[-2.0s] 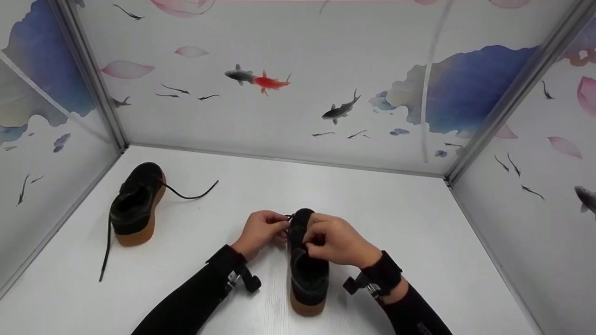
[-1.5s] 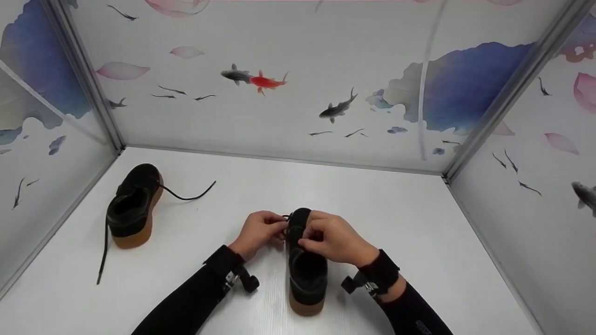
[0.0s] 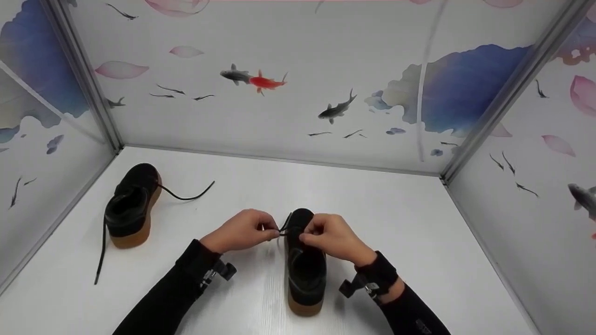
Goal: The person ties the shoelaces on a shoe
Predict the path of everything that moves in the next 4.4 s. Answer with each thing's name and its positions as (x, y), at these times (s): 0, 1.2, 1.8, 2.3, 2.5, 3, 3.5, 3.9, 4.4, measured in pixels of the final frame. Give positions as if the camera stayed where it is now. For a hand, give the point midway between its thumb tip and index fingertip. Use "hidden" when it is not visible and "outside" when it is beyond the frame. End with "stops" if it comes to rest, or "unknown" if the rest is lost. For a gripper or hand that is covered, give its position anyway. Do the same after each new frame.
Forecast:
left hand: (283, 236) (279, 247) (289, 241) (288, 244) (289, 245) (288, 243) (287, 241) (288, 237) (297, 243)

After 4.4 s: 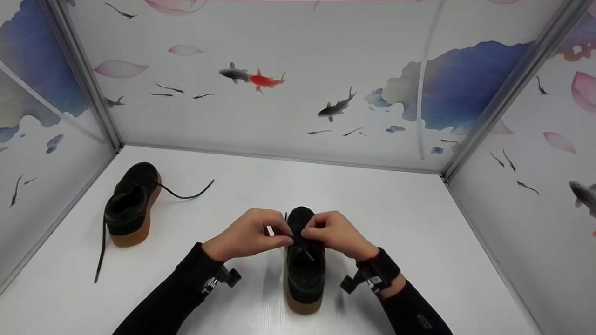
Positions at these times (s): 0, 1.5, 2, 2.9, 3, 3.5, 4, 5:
left hand: (296, 241) (295, 236) (294, 237) (299, 246) (300, 248) (308, 256) (303, 252) (309, 240)
right hand: (310, 236) (309, 235) (310, 235) (310, 235) (310, 235) (311, 234) (313, 229) (321, 247)

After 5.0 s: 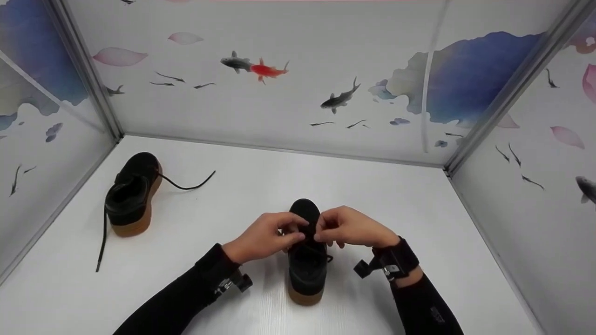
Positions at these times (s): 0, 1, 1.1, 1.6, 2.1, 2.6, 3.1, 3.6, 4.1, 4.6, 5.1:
right hand: (323, 240) (319, 252) (319, 253) (316, 254) (316, 255) (319, 253) (322, 249) (325, 247) (326, 243) (329, 239) (329, 238)

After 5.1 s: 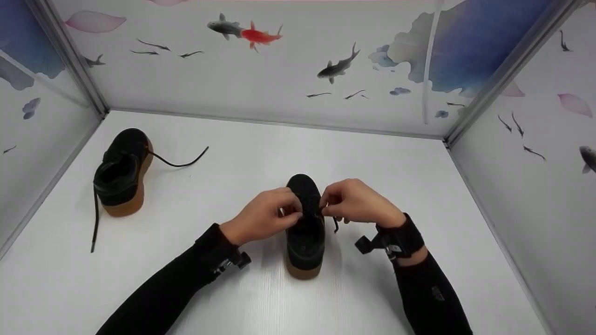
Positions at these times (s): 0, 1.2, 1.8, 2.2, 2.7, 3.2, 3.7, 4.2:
right hand: (327, 213) (324, 205) (323, 202) (318, 203) (317, 201) (317, 201) (314, 202) (313, 205)

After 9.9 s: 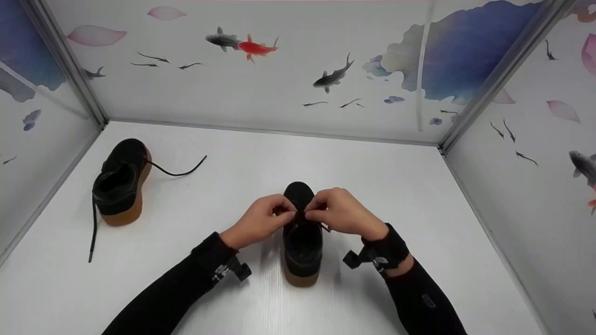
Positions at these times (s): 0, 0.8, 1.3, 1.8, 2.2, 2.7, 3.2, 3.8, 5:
right hand: (309, 217) (313, 216) (313, 216) (315, 212) (313, 218) (308, 223) (306, 223) (312, 215) (322, 218)

